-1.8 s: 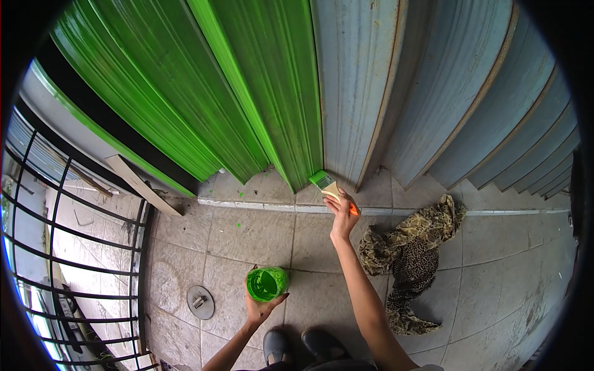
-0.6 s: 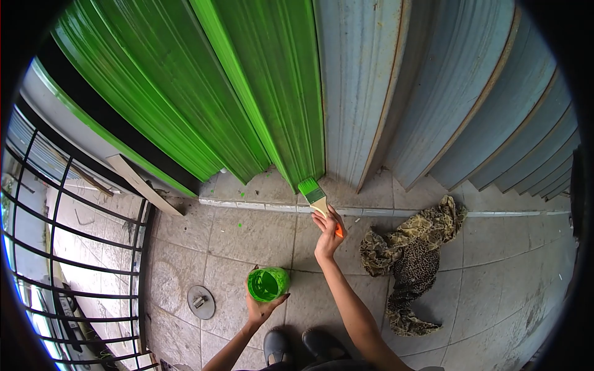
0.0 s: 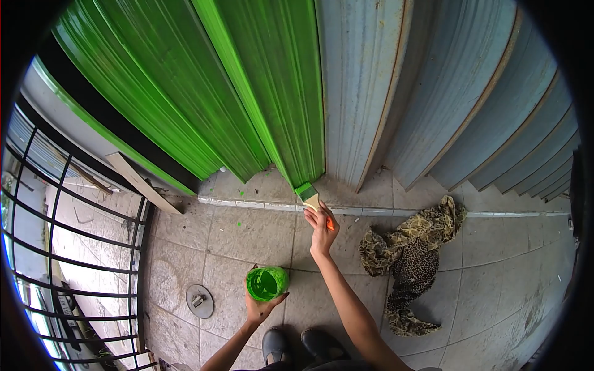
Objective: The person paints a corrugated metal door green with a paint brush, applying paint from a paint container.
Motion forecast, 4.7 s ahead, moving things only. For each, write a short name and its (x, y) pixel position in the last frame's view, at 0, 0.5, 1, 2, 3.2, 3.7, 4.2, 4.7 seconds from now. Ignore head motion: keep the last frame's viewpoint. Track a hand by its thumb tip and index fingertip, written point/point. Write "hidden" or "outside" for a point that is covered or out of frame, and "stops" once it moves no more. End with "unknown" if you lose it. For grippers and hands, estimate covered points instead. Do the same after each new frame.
paint brush with orange-tipped wooden handle: (314, 203) (311, 203) (309, 195) (330, 190) (331, 165) (327, 197) (327, 181) (321, 193)
right hand: (323, 211)/(321, 202) (319, 212)/(318, 203) (321, 206)/(318, 194) (339, 201)/(338, 190) (340, 176)/(339, 161) (334, 205)/(333, 195) (339, 195)/(335, 181) (330, 200)/(327, 191)

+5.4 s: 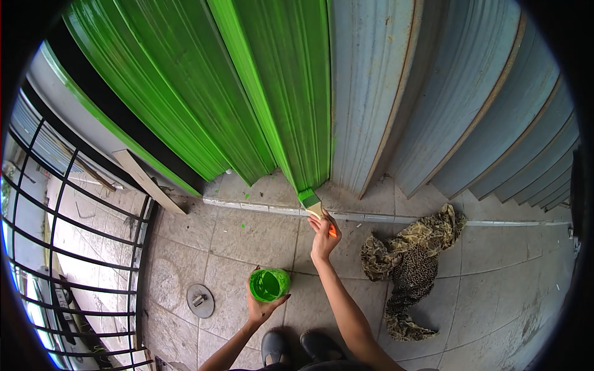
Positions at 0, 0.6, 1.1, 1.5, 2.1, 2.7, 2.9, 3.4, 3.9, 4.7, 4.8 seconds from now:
paint brush with orange-tipped wooden handle: (316, 211) (320, 217) (321, 217) (316, 212) (320, 219) (315, 212) (314, 200) (327, 214) (311, 183) (312, 188) (314, 198)
right hand: (325, 218)/(323, 210) (328, 224)/(326, 215) (330, 224)/(327, 216) (325, 219)/(322, 212) (328, 225)/(326, 217) (322, 218)/(320, 210) (325, 209)/(322, 199) (331, 217)/(329, 209) (317, 184)/(312, 180) (322, 204)/(316, 198) (323, 211)/(317, 207)

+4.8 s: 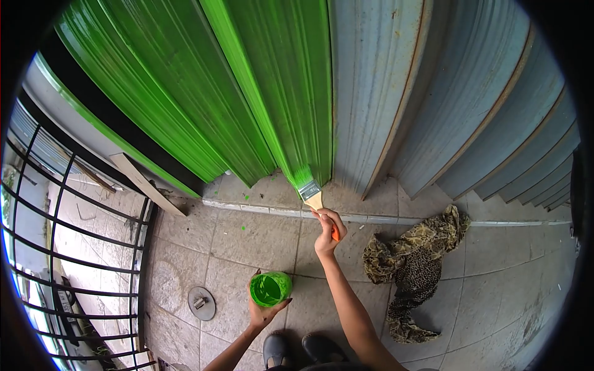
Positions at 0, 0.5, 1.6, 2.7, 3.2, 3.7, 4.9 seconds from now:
paint brush with orange-tipped wooden handle: (316, 201) (309, 184) (328, 185) (339, 189) (341, 185) (339, 173) (330, 205)
right hand: (324, 215)/(319, 210) (319, 195)/(313, 190) (342, 199)/(334, 194) (349, 200)/(343, 197) (352, 201)/(345, 195) (349, 177)/(342, 173) (343, 217)/(337, 213)

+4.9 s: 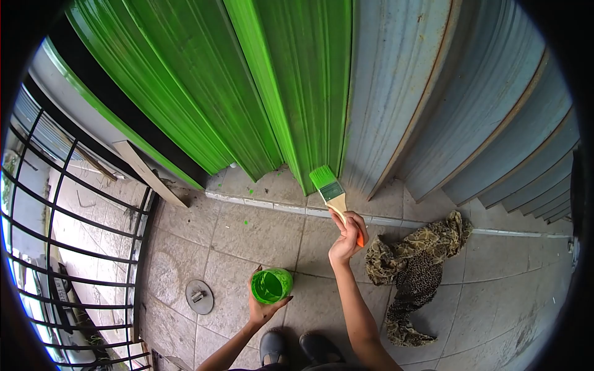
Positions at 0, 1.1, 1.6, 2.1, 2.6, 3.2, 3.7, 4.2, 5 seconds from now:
paint brush with orange-tipped wooden handle: (338, 204) (315, 159) (325, 230) (463, 269) hidden hidden hidden hidden hidden
green paint container: (272, 286) (272, 285) (271, 286) (249, 252) hidden hidden hidden hidden (113, 62)
left hand: (289, 299)/(261, 273) (289, 300)/(261, 273) (291, 298)/(260, 272) (270, 272)/(240, 236) unknown
right hand: (350, 217)/(344, 212) (320, 187)/(314, 178) (337, 240)/(331, 236) (469, 286)/(471, 267) unknown

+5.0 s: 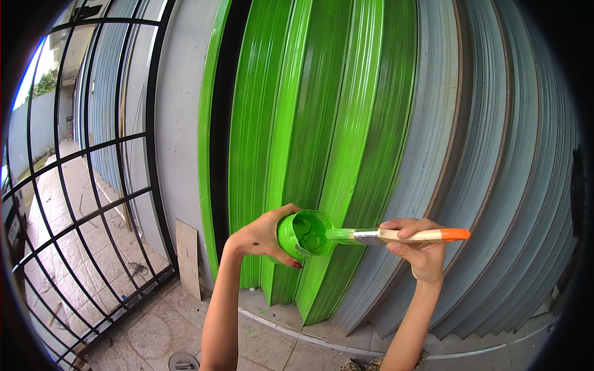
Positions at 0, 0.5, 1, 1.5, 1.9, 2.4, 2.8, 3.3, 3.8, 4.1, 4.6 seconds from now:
paint brush with orange-tipped wooden handle: (394, 236) (343, 268) (329, 284) (326, 295) stops
green paint container: (304, 235) (300, 261) (297, 277) (301, 281) stops
left hand: (299, 267)/(305, 216) (279, 289)/(311, 242) (272, 299)/(316, 254) (273, 301)/(318, 257) (273, 303)/(318, 259) (272, 305)/(316, 259) stops
right hand: (392, 245)/(402, 232) (339, 272)/(343, 269) (325, 286)/(323, 280) (330, 296)/(326, 295) (326, 299)/(319, 295) (324, 299)/(321, 298) (322, 298)/(323, 297) stops

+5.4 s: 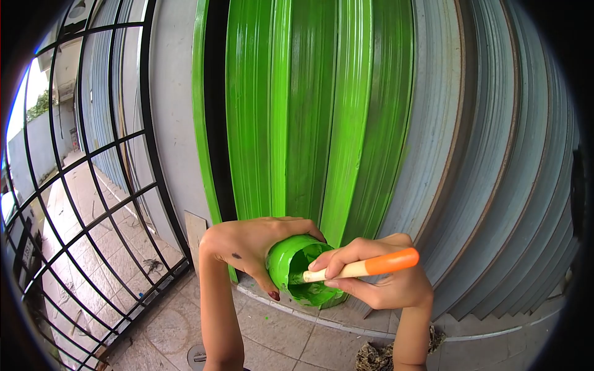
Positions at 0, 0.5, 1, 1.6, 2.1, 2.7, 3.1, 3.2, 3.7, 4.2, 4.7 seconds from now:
paint brush with orange-tipped wooden handle: (332, 273) (373, 206) (369, 205) (368, 203) (371, 200) (361, 204) (366, 207) (365, 208) (413, 127) hidden hidden
green paint container: (304, 270) (302, 234) (304, 230) (303, 226) (305, 226) (301, 230) (303, 223) (303, 225) (339, 156) hidden hidden
left hand: (272, 297)/(318, 244) (290, 279)/(304, 212) (294, 272)/(301, 207) (297, 272)/(300, 206) (299, 269)/(298, 206) (299, 269)/(297, 211) (304, 265)/(300, 207) (303, 265)/(299, 209) (343, 194)/(334, 142) unknown
right hand: (328, 279)/(335, 274) (371, 204)/(379, 187) (370, 200)/(379, 189) (371, 198)/(372, 191) (374, 193)/(373, 186) (362, 202)/(362, 191) (366, 199)/(370, 194) (364, 203)/(366, 197) (423, 121)/(414, 117) unknown

